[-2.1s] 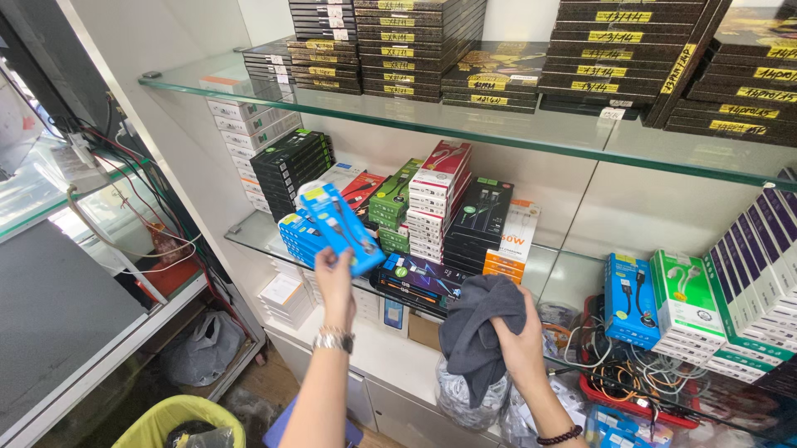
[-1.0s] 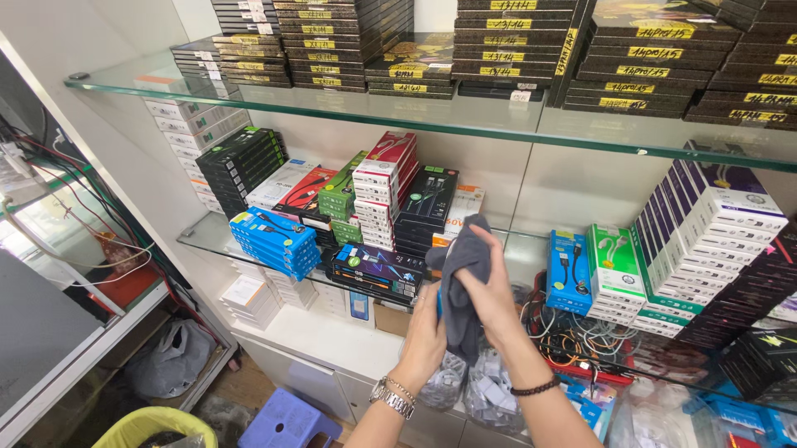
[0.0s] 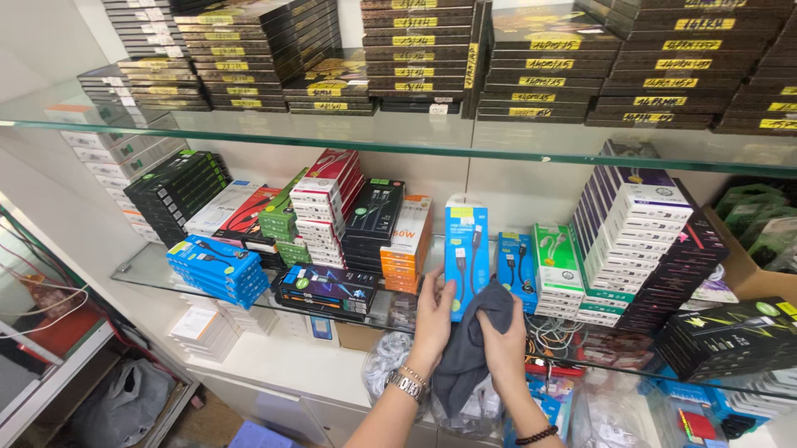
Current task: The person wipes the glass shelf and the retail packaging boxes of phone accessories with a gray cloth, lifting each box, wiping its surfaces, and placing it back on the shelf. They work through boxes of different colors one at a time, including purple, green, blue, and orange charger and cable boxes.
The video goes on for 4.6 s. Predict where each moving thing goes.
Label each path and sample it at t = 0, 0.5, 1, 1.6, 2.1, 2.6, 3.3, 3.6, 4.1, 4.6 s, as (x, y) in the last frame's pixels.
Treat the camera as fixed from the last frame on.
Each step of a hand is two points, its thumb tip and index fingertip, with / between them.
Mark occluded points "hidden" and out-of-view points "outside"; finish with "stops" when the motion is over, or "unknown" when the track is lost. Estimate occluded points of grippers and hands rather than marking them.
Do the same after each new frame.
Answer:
gray cloth: (471, 348) (530, 367) (504, 368) (403, 346) (401, 329) (449, 349) (458, 305) (453, 349) (478, 371) (540, 374)
blue cable box: (467, 255) (514, 263) (518, 258) (518, 258) (518, 258) (518, 258) (518, 258) (518, 258) (518, 258) hidden
blue cable box: (213, 259) (213, 259) (213, 259) (218, 254) (230, 261) (413, 296) (436, 305) (438, 270) (468, 269) (516, 257)
left hand: (452, 279)/(448, 261) (507, 268)/(490, 254) (476, 278)/(464, 261) (249, 250)/(216, 272) (241, 270)/(228, 275) (415, 311)/(413, 295) (428, 329)/(428, 302) (425, 295)/(424, 279) (455, 265)/(457, 256) (513, 267)/(488, 246)
right hand: (478, 315)/(497, 296) (547, 348)/(566, 330) (513, 344)/(530, 322) (412, 324)/(423, 299) (409, 308)/(424, 280) (445, 293)/(465, 271) (472, 277)/(473, 261) (455, 307)/(466, 290) (481, 343)/(503, 315) (554, 356)/(572, 336)

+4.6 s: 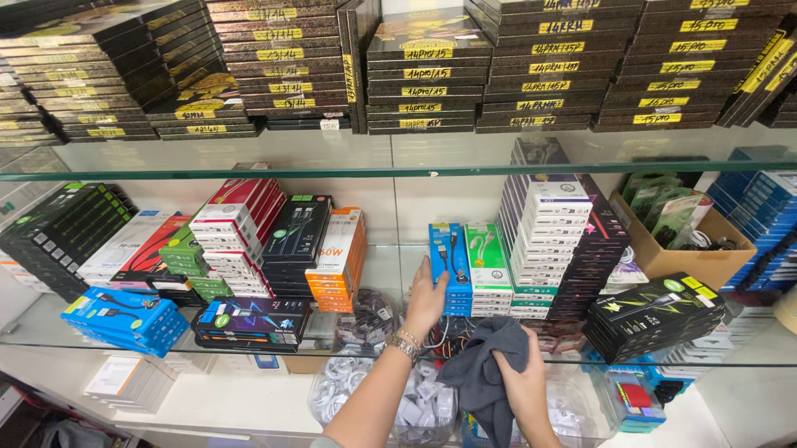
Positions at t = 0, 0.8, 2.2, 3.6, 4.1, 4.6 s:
gray cloth: (483, 370) (456, 369) (381, 362) (442, 325) (449, 327) (448, 385)
blue cable box: (120, 311) (120, 311) (204, 293) (421, 286) (416, 352) (424, 300)
left hand: (448, 267)/(424, 248) (416, 299)/(406, 278) (242, 344)/(207, 319) (404, 295)/(437, 294) (435, 350)/(432, 316) (424, 296)/(410, 271)
right hand: (494, 350)/(509, 328) (460, 345)/(473, 324) (387, 339)/(402, 317) (423, 343)/(442, 292) (453, 302)/(464, 265) (449, 338)/(462, 309)

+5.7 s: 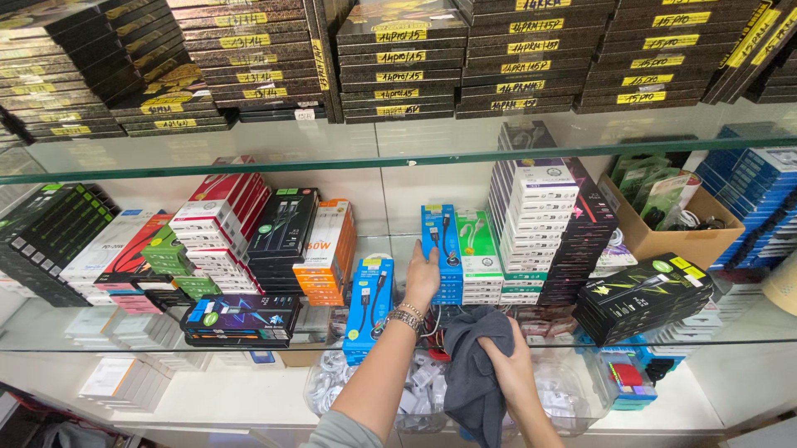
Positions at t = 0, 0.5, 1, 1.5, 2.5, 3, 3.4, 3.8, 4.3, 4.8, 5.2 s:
gray cloth: (474, 365) (446, 363) (451, 305) (453, 314) (454, 359) (483, 360) (474, 353) (462, 358) (448, 359) (429, 374) (431, 319)
blue cable box: (369, 302) (375, 299) (430, 279) (417, 336) (430, 265) (443, 236) stops
blue cable box: hidden hidden (372, 303) (372, 303) (372, 303) (372, 303) (372, 303) (372, 303) (377, 296) (383, 319) (399, 346)
left hand: (436, 244)/(415, 234) (387, 301)/(352, 295) (413, 299)/(442, 295) (426, 350)/(419, 327) (428, 284)/(418, 268) (441, 230)/(419, 223) (438, 219)/(411, 221) (392, 310)/(354, 294) (411, 312)/(365, 280) (385, 302)/(385, 282) (400, 322)/(424, 316)
right hand: (482, 338)/(490, 318) (458, 340)/(463, 314) (425, 321)/(450, 276) (460, 287)/(464, 256) (449, 328)/(460, 304) (486, 336)/(492, 318) (477, 327)/(483, 309) (467, 332)/(472, 313) (446, 329)/(455, 309) (413, 324)/(424, 294) (411, 328)/(434, 282)

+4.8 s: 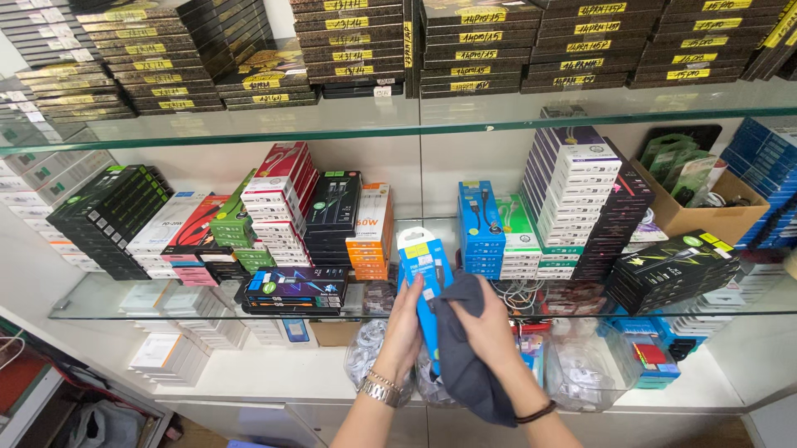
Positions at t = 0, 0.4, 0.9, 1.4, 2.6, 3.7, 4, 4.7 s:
gray cloth: (463, 346) (467, 293) (467, 302) (453, 329) (493, 341) (485, 325) (460, 325) (450, 279)
blue cable box: (427, 289) (440, 315) (444, 310) (430, 276) (473, 209) (479, 203) stops
blue cable box: hidden (420, 279) (420, 279) (420, 279) (420, 279) (420, 279) (418, 269) (422, 322)
left hand: (422, 278)/(418, 262) (435, 297)/(456, 294) (455, 322)/(447, 300) (416, 273)/(414, 261) (461, 207)/(450, 208) (424, 238)/(416, 233) (438, 302)/(397, 267) (429, 310)/(438, 304)
right hand: (448, 300)/(457, 272) (448, 302)/(470, 258) (471, 273)/(466, 258) (442, 297)/(449, 269) (493, 321)/(500, 303) (491, 301)/(497, 283) (477, 305)/(475, 289) (444, 274)/(464, 251)

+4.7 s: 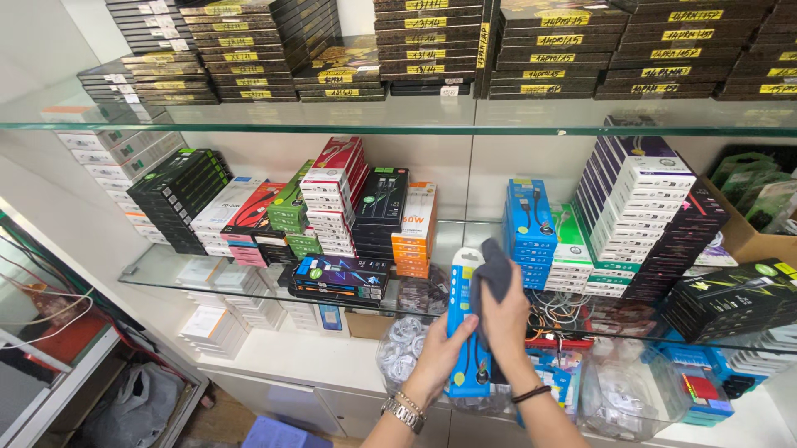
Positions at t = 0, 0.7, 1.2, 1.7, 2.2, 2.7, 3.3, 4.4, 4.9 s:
gray cloth: (491, 286) (484, 308) (488, 329) (537, 351) (533, 350) (525, 351) (477, 332) (460, 304) (493, 315)
blue cable box: (468, 326) (467, 299) (479, 256) (535, 208) (524, 208) (525, 209) (533, 204) stops
black and purple cable box: (337, 274) (337, 274) (337, 274) (337, 274) (337, 274) (337, 274) (332, 273) (422, 265) (470, 320)
left hand: (468, 315)/(476, 310) (470, 318)/(462, 298) (461, 270)/(456, 270) (517, 203)/(503, 189) (514, 200)/(488, 196) (520, 192)/(498, 190) (349, 268)/(303, 284) (416, 294)/(432, 282) (464, 313)/(467, 299)
right hand: (485, 280)/(507, 260) (500, 264)/(496, 257) (482, 295)/(493, 272) (545, 323)/(552, 305) (540, 326)/(544, 310) (530, 326)/(536, 307) (481, 312)/(483, 295) (441, 328)/(456, 282) (485, 299)/(505, 275)

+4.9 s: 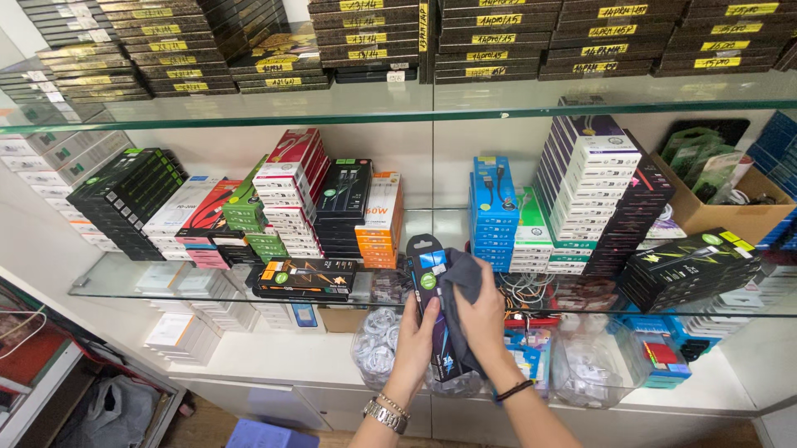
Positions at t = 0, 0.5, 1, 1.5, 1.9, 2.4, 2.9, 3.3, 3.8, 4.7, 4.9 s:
gray cloth: (461, 299) (452, 307) (445, 315) (457, 336) (490, 341) (489, 341) (468, 333) (438, 324) (400, 296) (433, 350) (454, 311)
black and purple cable box: (435, 305) (432, 308) (420, 271) (431, 258) (451, 248) (452, 236) (449, 231) stops
black and orange cable box: (305, 276) (305, 276) (305, 276) (305, 276) (305, 276) (305, 276) (305, 276) (303, 279) (376, 268) (401, 265) (427, 263)
left hand: (432, 299)/(434, 284) (433, 328)/(429, 310) (415, 285)/(412, 282) (429, 281)/(427, 276) (444, 263)/(425, 246) (453, 278)/(448, 253) (367, 291)/(327, 278) (315, 285)/(285, 296) (374, 300)/(394, 286) (398, 271)/(406, 264) (425, 271)/(428, 263)
right hand: (452, 284)/(470, 258) (463, 278)/(462, 257) (440, 293)/(454, 269) (456, 315)/(460, 297) (498, 320)/(502, 301) (498, 318)/(502, 303) (476, 314)/(477, 298) (445, 306)/(447, 289) (391, 315)/(406, 267) (431, 316)/(439, 290) (449, 286)/(459, 268)

